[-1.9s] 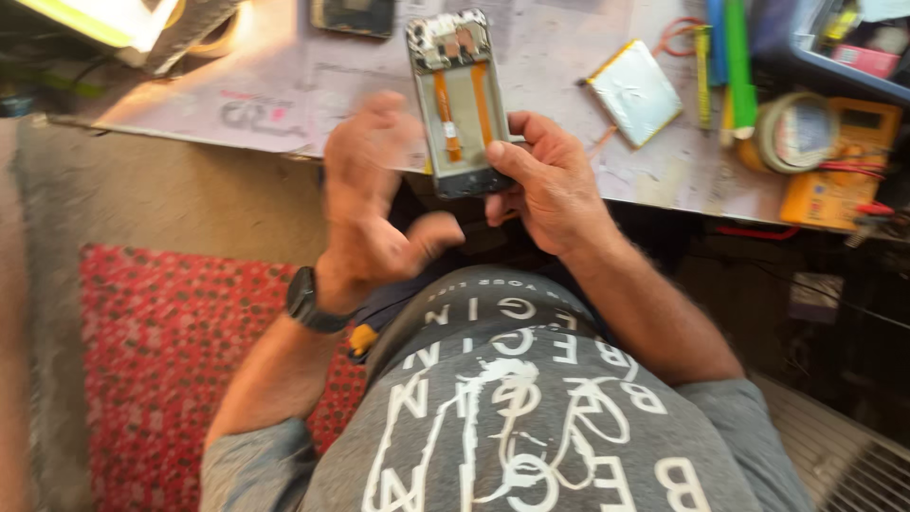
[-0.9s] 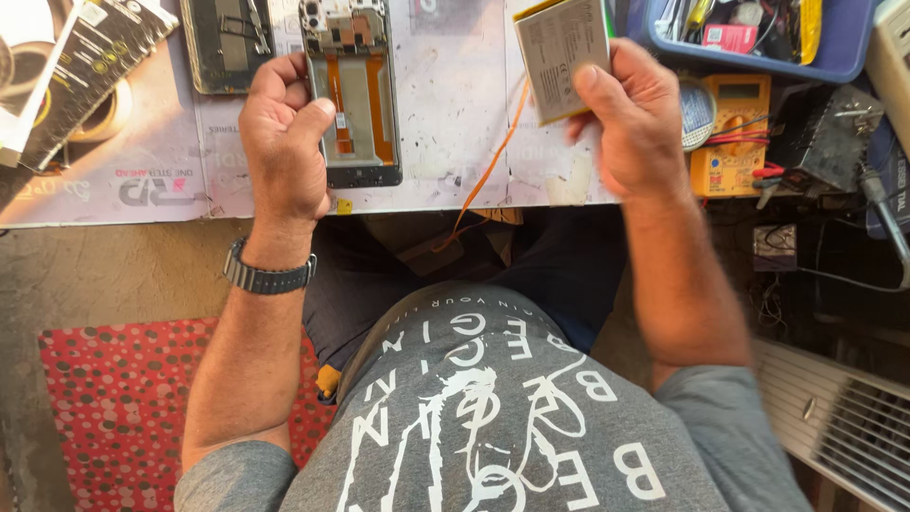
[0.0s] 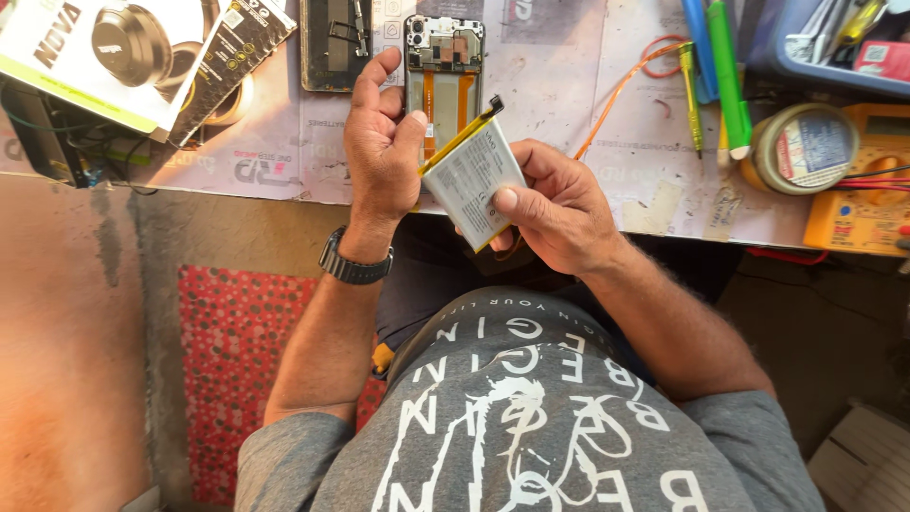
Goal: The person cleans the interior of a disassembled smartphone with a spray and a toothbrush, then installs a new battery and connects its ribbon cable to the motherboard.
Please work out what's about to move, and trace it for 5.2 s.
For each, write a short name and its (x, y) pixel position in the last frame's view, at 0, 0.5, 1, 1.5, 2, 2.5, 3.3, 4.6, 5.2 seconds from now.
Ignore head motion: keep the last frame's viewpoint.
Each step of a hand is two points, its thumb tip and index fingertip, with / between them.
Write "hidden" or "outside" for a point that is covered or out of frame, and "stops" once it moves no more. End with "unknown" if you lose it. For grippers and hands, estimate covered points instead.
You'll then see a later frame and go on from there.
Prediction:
left hand: (418, 116)/(393, 52) (419, 117)/(394, 55) (420, 130)/(398, 61) (416, 133)/(395, 66) stops

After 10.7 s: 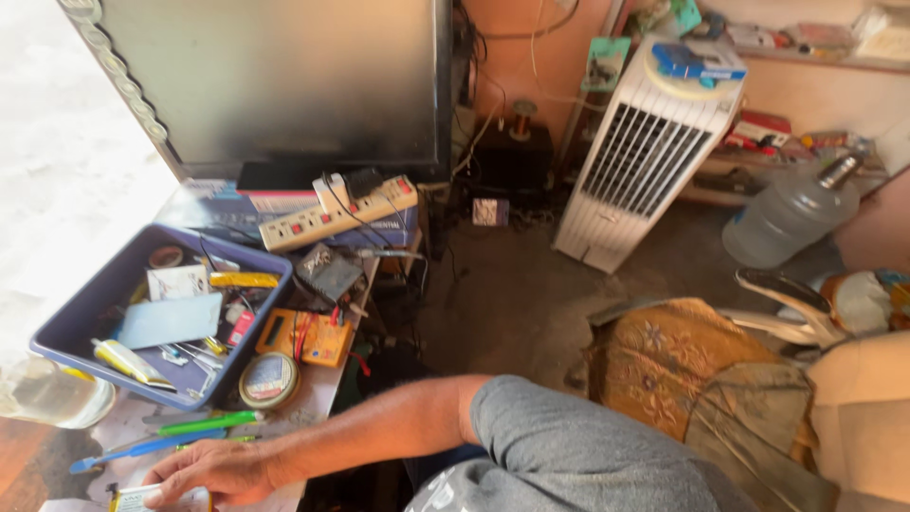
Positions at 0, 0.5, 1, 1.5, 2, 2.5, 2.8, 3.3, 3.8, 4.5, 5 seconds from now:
silver phone battery with yellow edges: (154, 501) (153, 478) outside outside outside outside outside outside outside outside outside
right hand: (159, 497)/(148, 503) (181, 480)/(149, 484) outside outside outside outside outside outside outside outside outside

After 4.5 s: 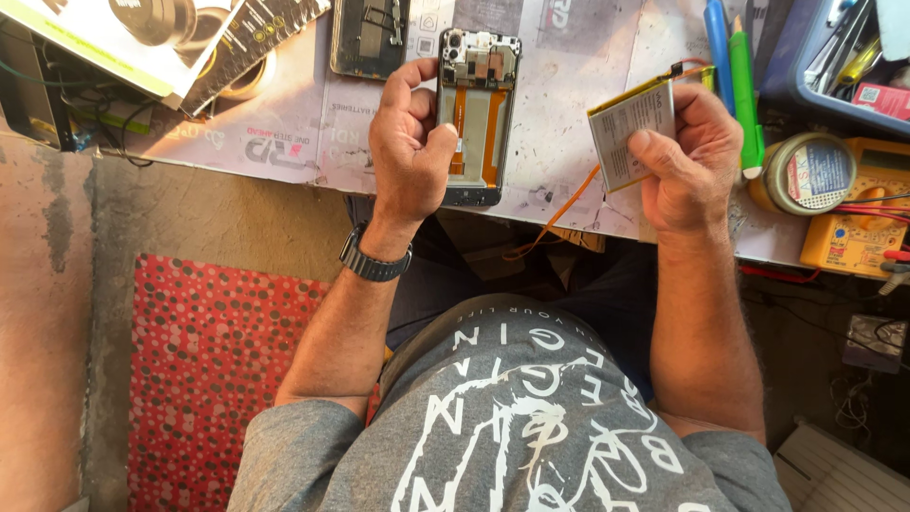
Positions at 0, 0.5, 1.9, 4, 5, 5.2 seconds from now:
opened smartphone body: (475, 118) (476, 123) (407, 258) (450, 205) (434, 184) (422, 167)
silver phone battery with yellow edges: (634, 134) (615, 137) (597, 163) stops
clear spray bottle: hidden hidden hidden (674, 83) (578, 269) (567, 169)
left hand: (444, 127)/(437, 66) (446, 131)/(438, 69) (382, 265)/(372, 222) (449, 185)/(458, 157) (415, 147)/(465, 138) (400, 135)/(442, 111)
right hand: (636, 138)/(650, 106) (614, 139)/(630, 94) (425, 258)/(412, 242) (727, 99)/outside (648, 258)/(553, 202) (534, 239)/(556, 130)

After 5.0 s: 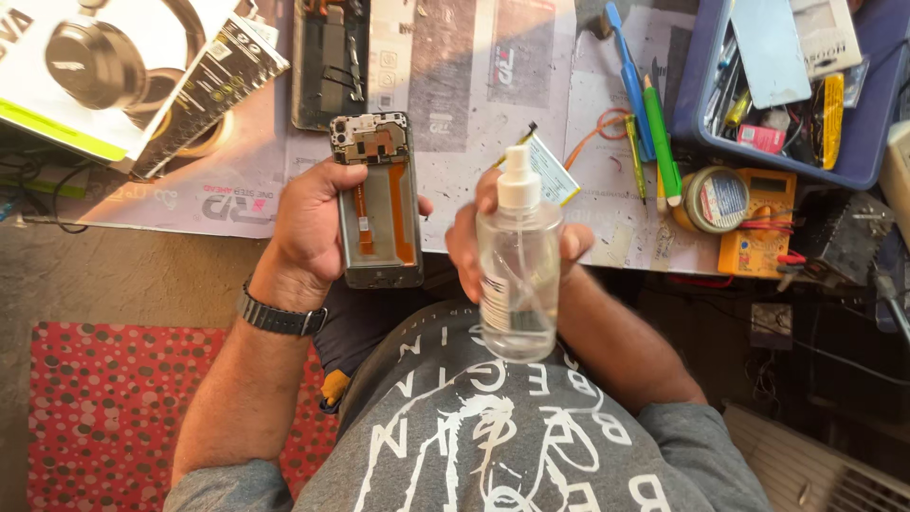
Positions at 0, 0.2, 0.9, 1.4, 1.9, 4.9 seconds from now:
opened smartphone body: (378, 201) (365, 185) (378, 230) (398, 248) (402, 248) (416, 228)
clear spray bottle: (518, 267) (498, 179) (519, 276) (488, 231) (491, 225) hidden
left hand: (357, 166)/(404, 157) (341, 156)/(380, 132) (363, 211)/(403, 169) (390, 237)/(430, 194) (393, 240)/(432, 198) (406, 225)/(442, 144)
right hand: (574, 251)/(490, 209) (477, 243)/(487, 145) (564, 259)/(511, 128) (473, 254)/(469, 171) (469, 244)/(470, 166) unknown

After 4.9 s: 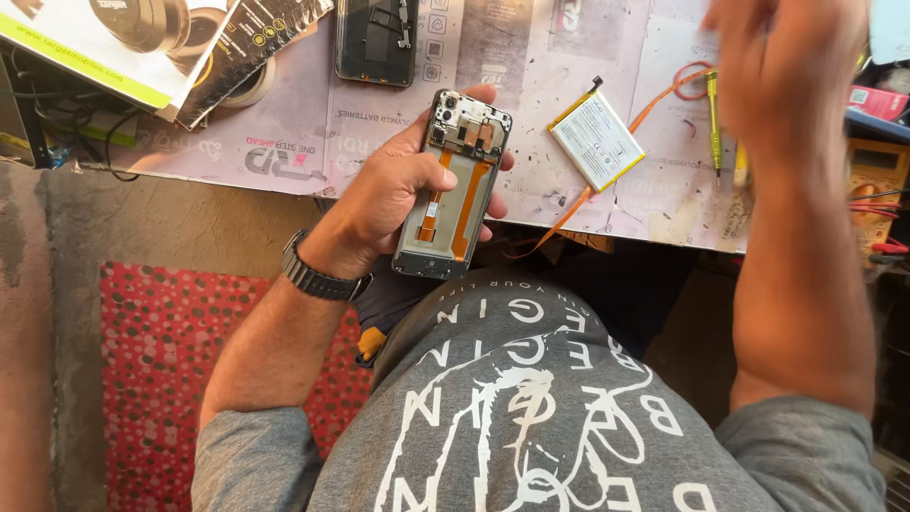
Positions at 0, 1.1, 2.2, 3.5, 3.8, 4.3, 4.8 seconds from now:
opened smartphone body: (452, 185) (463, 197) (462, 202) (467, 202) (463, 197) stops
blue toothbrush: hidden (534, 170) (535, 157) (562, 160) (560, 173) (556, 160) (564, 167)
left hand: (442, 181)/(486, 90) (460, 198)/(511, 122) (461, 209)/(515, 136) (458, 204)/(515, 128) (458, 198)/(512, 120) stops

